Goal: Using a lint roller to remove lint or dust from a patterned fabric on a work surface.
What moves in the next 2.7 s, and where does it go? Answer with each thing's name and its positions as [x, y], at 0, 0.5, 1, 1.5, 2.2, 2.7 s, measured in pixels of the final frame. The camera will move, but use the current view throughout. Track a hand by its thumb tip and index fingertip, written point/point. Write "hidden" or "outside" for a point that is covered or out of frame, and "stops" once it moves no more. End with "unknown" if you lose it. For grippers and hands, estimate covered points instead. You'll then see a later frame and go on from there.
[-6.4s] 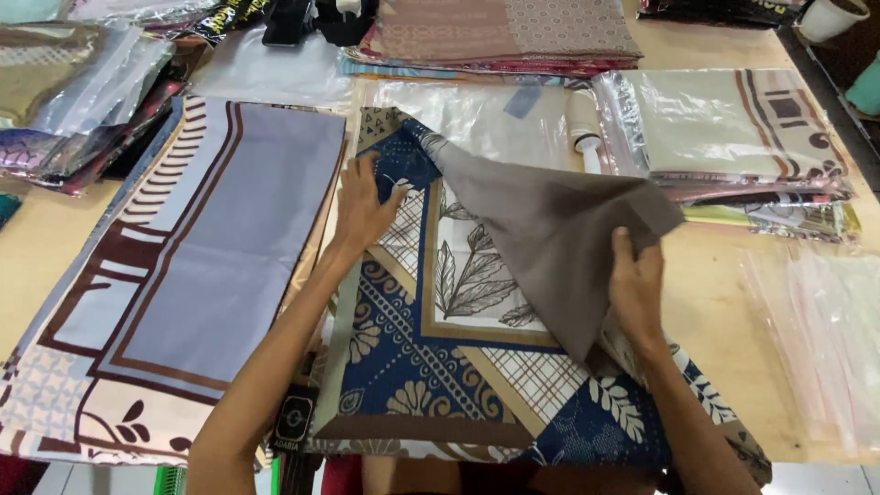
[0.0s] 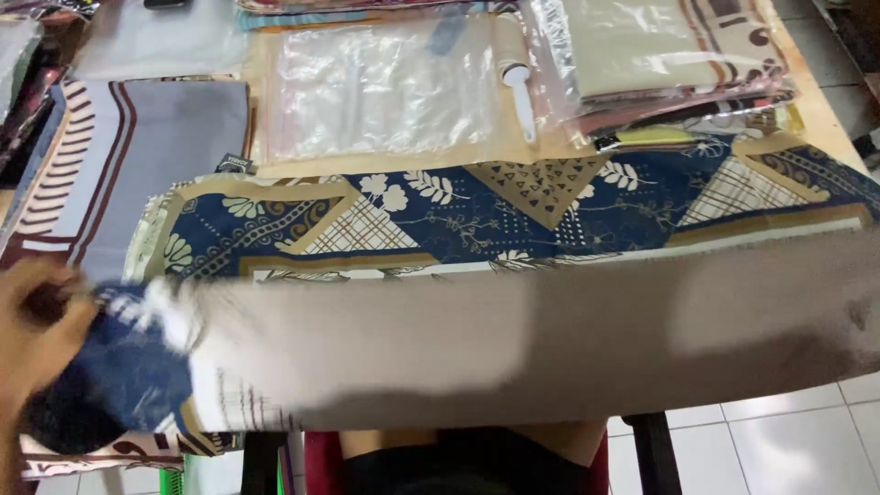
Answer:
navy and taupe patterned scarf: [509, 296] [534, 267] [515, 260] [515, 260] [508, 262] [506, 254]
left hand: [99, 277]/[96, 279] [173, 197]/[177, 198] [271, 299]/[262, 245] [166, 381]/[166, 310] [75, 361]/[84, 326] [37, 351]/[59, 326]

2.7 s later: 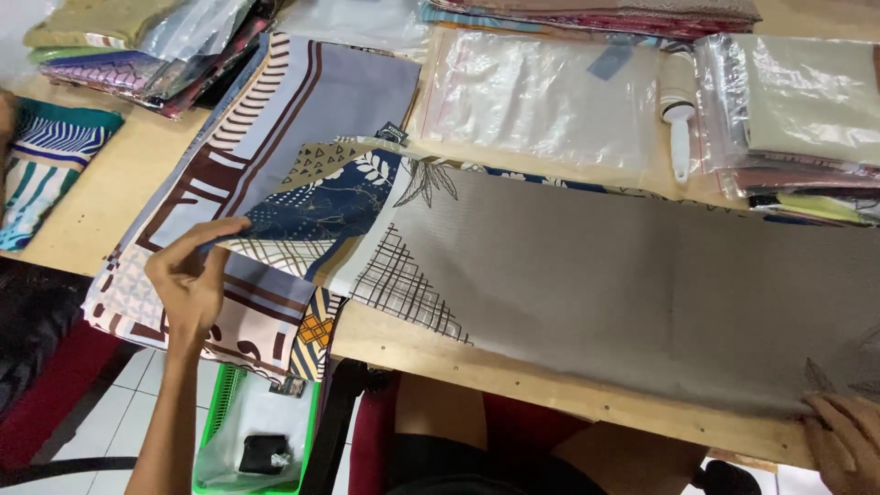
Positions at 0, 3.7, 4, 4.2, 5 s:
navy and taupe patterned scarf: [619, 286] [695, 308] [706, 322] stops
left hand: [225, 241]/[242, 226] [383, 168]/[388, 156] [457, 221]/[452, 176] [522, 243]/[512, 197] [493, 267]/[481, 215]

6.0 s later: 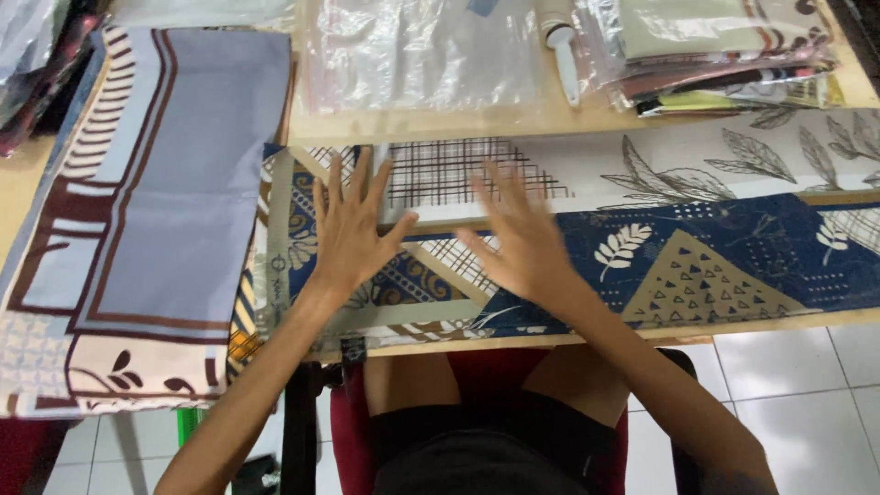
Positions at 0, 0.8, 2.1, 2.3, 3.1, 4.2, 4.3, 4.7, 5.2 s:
navy and taupe patterned scarf: [619, 231] [619, 231] [613, 228] [620, 230] [596, 254] [602, 235] stops
white-handled lint roller: [560, 36] [560, 36] [560, 36] [560, 36] [560, 36] [560, 36] [560, 36] [560, 35] [446, 126]
left hand: [416, 215]/[389, 163] [394, 185]/[368, 142] [546, 327]/[563, 272] [612, 264]/[623, 212] [647, 143]/[645, 130] [457, 297]/[458, 246] [402, 298]/[400, 243] [364, 312]/[360, 260] [356, 327]/[345, 275]
right hand: [466, 235]/[473, 177] [436, 212]/[444, 165] [653, 125]/[651, 118] [744, 121]/[736, 101] [846, 109]/[836, 124] [581, 71]/[612, 50] [579, 64]/[613, 40] [555, 67]/[587, 54] [481, 156]/[482, 137]

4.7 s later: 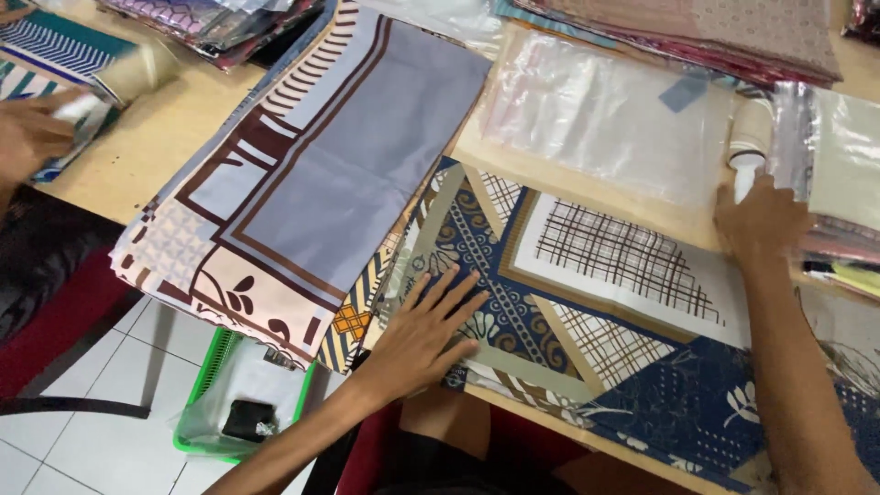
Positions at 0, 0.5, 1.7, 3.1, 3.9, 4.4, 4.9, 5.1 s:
white-handled lint roller: [748, 154] [616, 198] [502, 167] [448, 376] [495, 261] [519, 252] [649, 264] [657, 259]
left hand: [482, 345]/[490, 290] [463, 353]/[470, 298] [456, 355]/[467, 306] [486, 169]/[494, 163] [483, 177]/[496, 160] [496, 205]/[500, 180] [498, 211]/[505, 179] [504, 219]/[513, 185]
right hand: [726, 180]/[762, 180] [633, 239]/[640, 220] [534, 194]/[535, 181] [495, 389]/[485, 364] [525, 308]/[520, 290] [540, 316]/[533, 288] [629, 311]/[615, 304] [624, 312]/[606, 304]

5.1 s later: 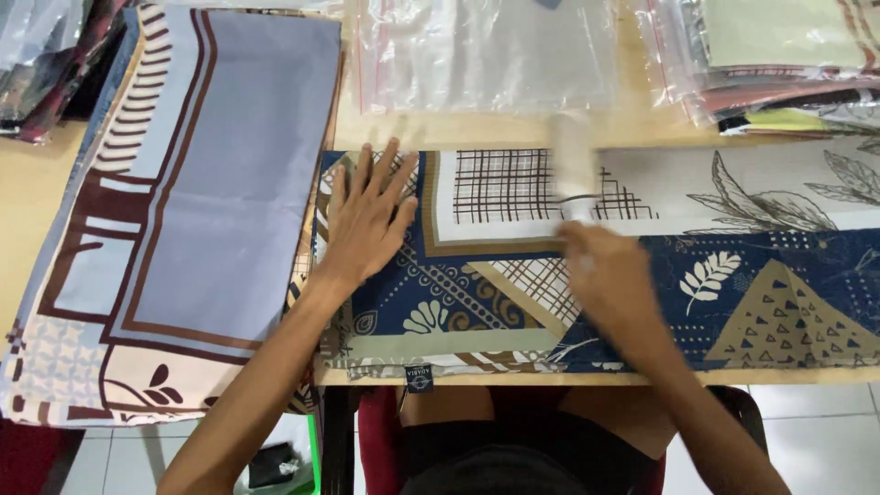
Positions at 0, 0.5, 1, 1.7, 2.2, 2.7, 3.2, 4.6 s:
white-handled lint roller: [576, 186] [605, 187] [508, 263] [525, 337] [514, 367] [718, 355] [638, 354] [563, 214]
left hand: [415, 196]/[412, 155] [427, 204]/[425, 163] [430, 267]/[417, 212] [430, 292]/[411, 231] [432, 291]/[410, 230] [431, 292]/[410, 231] [430, 291]/[409, 231] [475, 218]/[463, 158]
right hand: [565, 247]/[547, 244] [589, 241]/[576, 241] [512, 316]/[503, 303] [526, 407]/[514, 386] [524, 428]/[510, 419] [693, 413]/[677, 395] [637, 424]/[620, 413] [580, 266]/[565, 261]

